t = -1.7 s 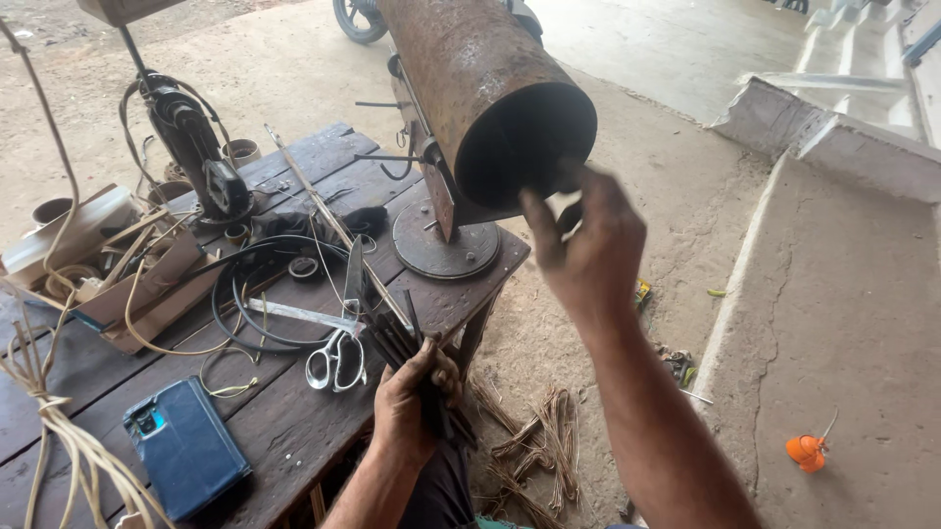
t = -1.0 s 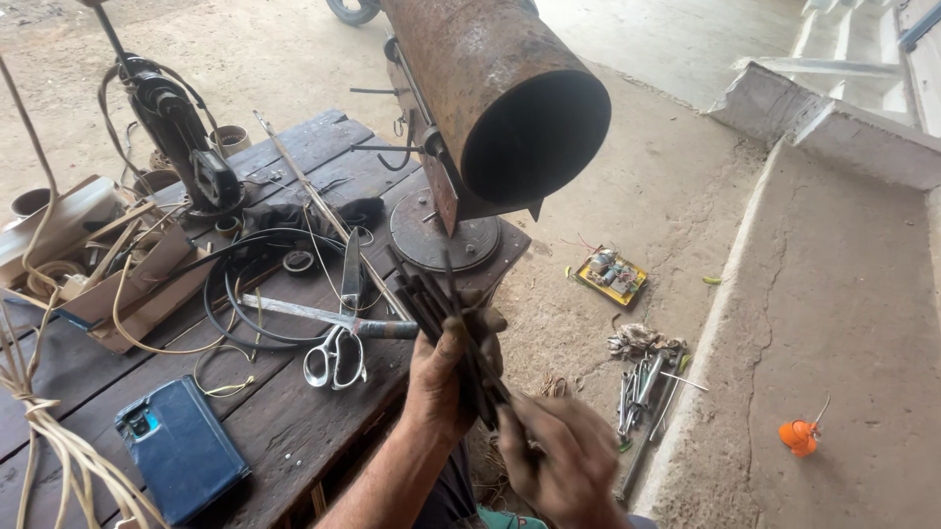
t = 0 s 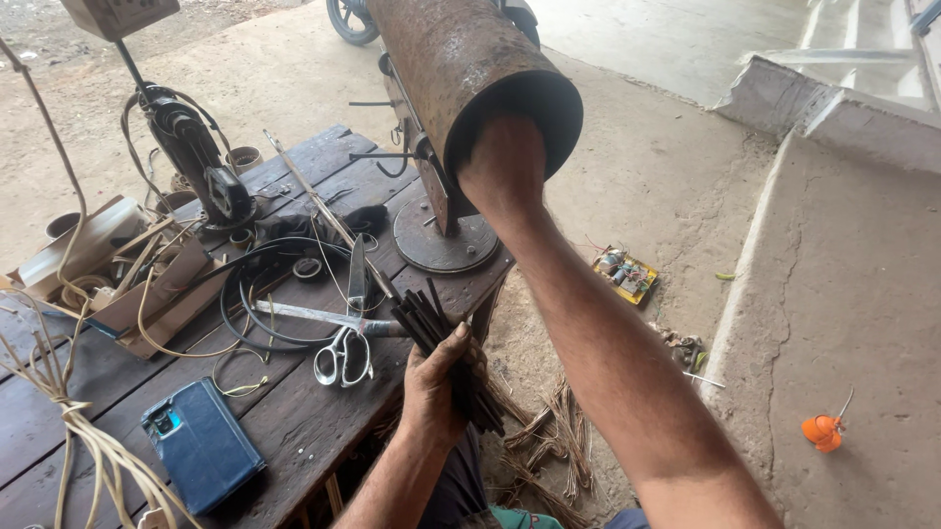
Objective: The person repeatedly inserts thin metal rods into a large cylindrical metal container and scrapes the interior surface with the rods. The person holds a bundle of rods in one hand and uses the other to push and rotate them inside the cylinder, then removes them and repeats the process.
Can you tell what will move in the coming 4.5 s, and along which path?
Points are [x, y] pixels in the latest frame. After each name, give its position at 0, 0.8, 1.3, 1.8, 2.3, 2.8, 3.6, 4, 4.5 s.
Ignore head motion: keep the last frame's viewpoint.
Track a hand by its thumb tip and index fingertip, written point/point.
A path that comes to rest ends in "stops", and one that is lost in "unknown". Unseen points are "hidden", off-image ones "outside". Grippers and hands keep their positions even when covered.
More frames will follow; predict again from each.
bundle of thin dark metal rods: [447, 356] [479, 322] [449, 325] [429, 343] [445, 352] [450, 333] [435, 348] [462, 337] [487, 347]
left hand: [462, 330]/[460, 331] [467, 316]/[494, 291] [475, 311]/[466, 291] [446, 319]/[439, 311] [466, 328]/[460, 327] [460, 316]/[467, 303] [453, 325]/[446, 313] [485, 312]/[479, 310] [503, 329]/[508, 315]
right hand: [471, 144]/[476, 148] [512, 348]/[506, 328] [534, 350]/[526, 309] [511, 182]/[536, 161] [516, 140]/[521, 126] [505, 371]/[501, 356] [513, 166]/[517, 170] [522, 185]/[537, 187] [530, 379]/[537, 363]

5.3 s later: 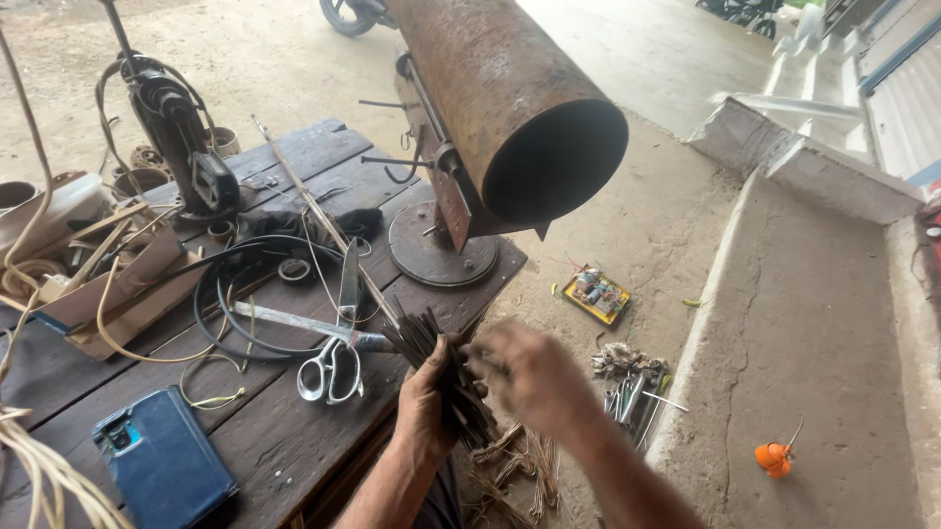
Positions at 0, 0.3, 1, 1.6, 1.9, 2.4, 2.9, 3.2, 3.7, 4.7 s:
large rusty metal cylinder: [507, 96] [507, 96] [507, 96] [507, 96] [507, 96] [494, 79] [494, 120] [501, 118] [510, 115] [510, 115]
bundle of thin dark metal rods: [441, 376] [429, 378] [432, 378] [412, 373] [405, 348] [415, 308] [355, 376] [376, 382] [387, 382] [417, 392]
left hand: [442, 341]/[458, 345] [438, 346]/[444, 353] [450, 355]/[451, 350] [425, 350]/[428, 343] [417, 324]/[409, 313] [434, 283]/[428, 279] [366, 349]/[361, 335] [390, 356]/[382, 342] [404, 356]/[397, 342] [443, 367]/[432, 354]
right hand: [478, 357]/[478, 345] [530, 183]/[540, 181] [547, 274]/[555, 274] [463, 386]/[465, 373] [505, 323]/[509, 312] [538, 195]/[569, 153] [550, 165]/[565, 136] [564, 97]/[536, 62] [551, 155]/[559, 159] [515, 183]/[515, 176]

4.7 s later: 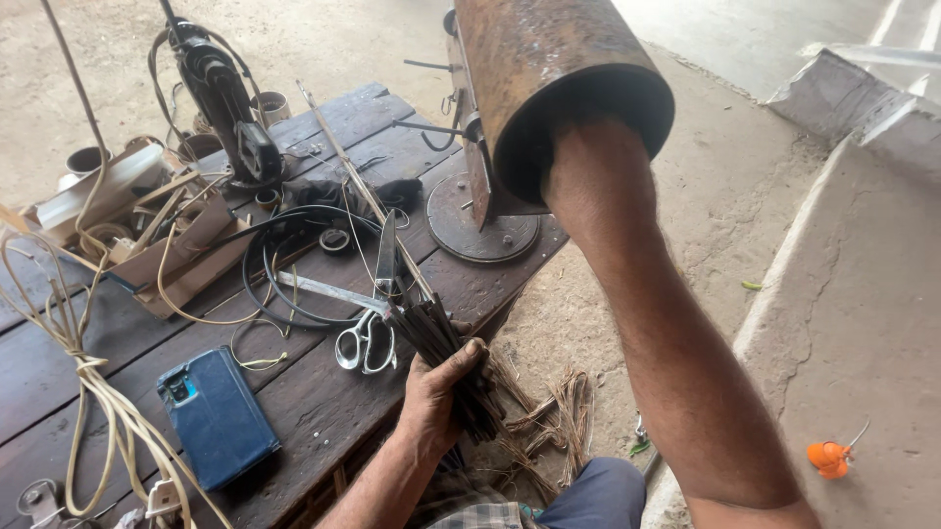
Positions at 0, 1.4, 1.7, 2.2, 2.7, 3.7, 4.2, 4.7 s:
bundle of thin dark metal rods: [448, 367] [452, 368] [448, 367] [442, 370] [439, 373] [455, 371] [469, 372] [450, 349]
left hand: [476, 346]/[466, 330] [480, 350]/[473, 335] [474, 350]/[467, 336] [466, 353]/[462, 340] [466, 353]/[462, 340] [479, 355]/[474, 341] [498, 355]/[489, 339] [468, 333]/[472, 318]
right hand: [560, 157]/[561, 149] [557, 154]/[570, 144] [561, 153]/[574, 147] [556, 173]/[563, 172] [542, 158]/[547, 160] [557, 170]/[573, 160] [511, 216]/[531, 171] [612, 313]/[622, 303]

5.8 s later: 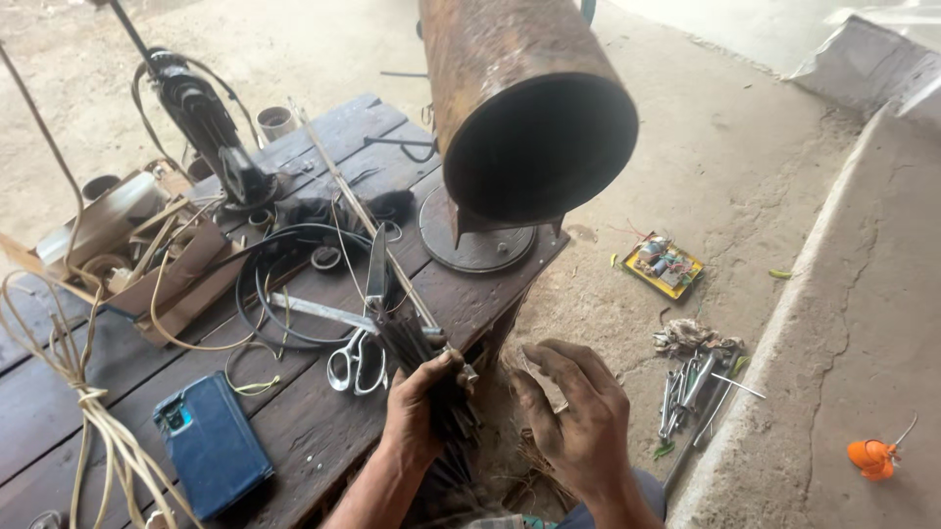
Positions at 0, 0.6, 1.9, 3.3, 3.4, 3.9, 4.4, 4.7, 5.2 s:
large rusty metal cylinder: [525, 96] [525, 96] [525, 96] [525, 96] [528, 92] [520, 73] stops
bundle of thin dark metal rods: [426, 382] [439, 383] [433, 397] [426, 398] [431, 397] [433, 359] [455, 343] [449, 350] [441, 357]
thin dark metal rod: hidden hidden hidden hidden hidden hidden hidden [496, 354] [602, 278]
left hand: [445, 355]/[444, 345] [459, 365]/[452, 349] [455, 377]/[450, 361] [445, 370]/[440, 354] [449, 371]/[443, 354] [449, 330]/[457, 329] [443, 309]/[473, 304] [435, 312]/[463, 311] [455, 330]/[454, 319]
right hand: [516, 377]/[529, 350] [520, 181]/[530, 156] [538, 150]/[554, 144] [544, 224]/[599, 174] [544, 191]/[604, 133] [558, 262]/[596, 228] [493, 399]/[510, 374] [515, 373]/[522, 366] [618, 337]/[643, 327]

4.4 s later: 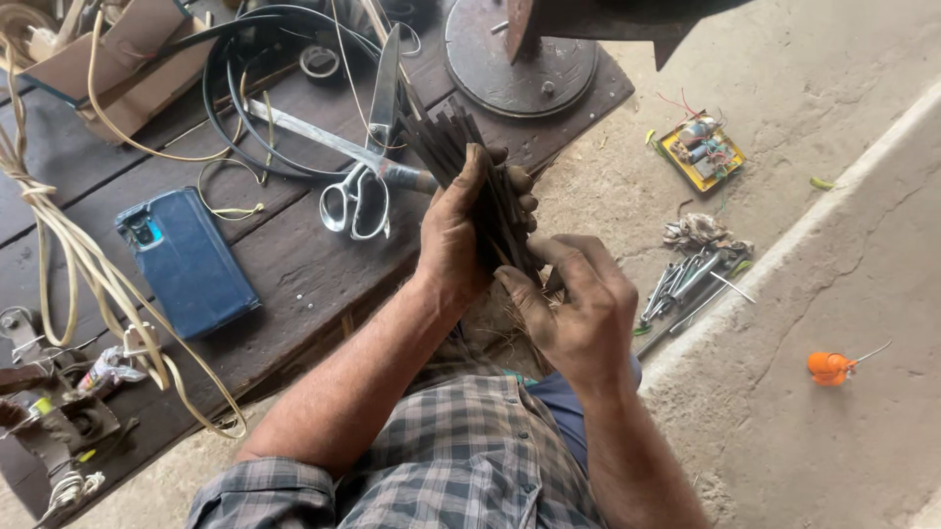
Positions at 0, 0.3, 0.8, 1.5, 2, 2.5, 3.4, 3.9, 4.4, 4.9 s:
bundle of thin dark metal rods: [473, 198] [464, 206] [453, 212] [447, 225] [445, 227] [446, 229] [437, 241] [453, 247] stops
thin dark metal rod: hidden [522, 219] [711, 139] [653, 23] outside hidden hidden [614, 40] [594, 6] [635, 31]
left hand: [466, 154]/[502, 154] [455, 157]/[487, 162] [474, 183]/[473, 170] [469, 203]/[466, 187] [468, 204]/[464, 185] [465, 204]/[463, 186] [457, 212]/[457, 198] [477, 225]/[475, 209] [463, 222]/[462, 205] [472, 224]/[468, 212]
right hand: [510, 269]/[534, 244] [541, 245]/[550, 238] [710, 224]/[742, 217] [645, 30]/[666, 48] outside/[662, 18] outside/[624, 1] outside [593, 65]/[623, 94] [575, 43]/[602, 79] [596, 21]/[626, 52]

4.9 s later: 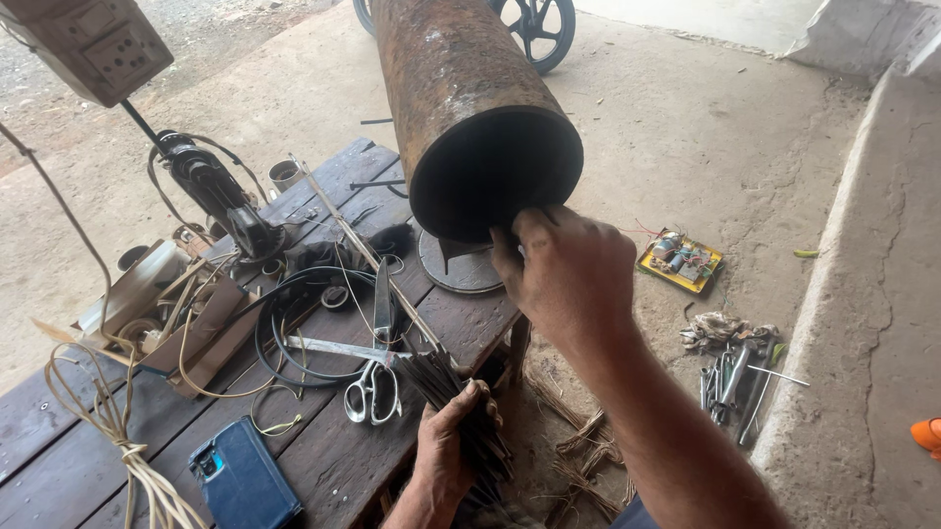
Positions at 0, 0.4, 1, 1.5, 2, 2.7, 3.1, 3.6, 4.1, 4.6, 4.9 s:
large rusty metal cylinder: [470, 103] [470, 103] [470, 103] [478, 116] [478, 121] [480, 123] [472, 122] [474, 122] [478, 122] stops
thin dark metal rod: [512, 237] [536, 243] hidden hidden hidden hidden [697, 180] [705, 201] [711, 187] [717, 173] [697, 229]
right hand: [494, 233]/[523, 242] [545, 262]/[565, 266] [578, 176]/[606, 137] [540, 147]/[558, 92] [546, 146]/[565, 99] [548, 135]/[562, 93] [529, 115]/[533, 61] [540, 112]/[544, 72] [538, 149]/[558, 104] [533, 114]/[536, 56] [543, 140]/[551, 75]

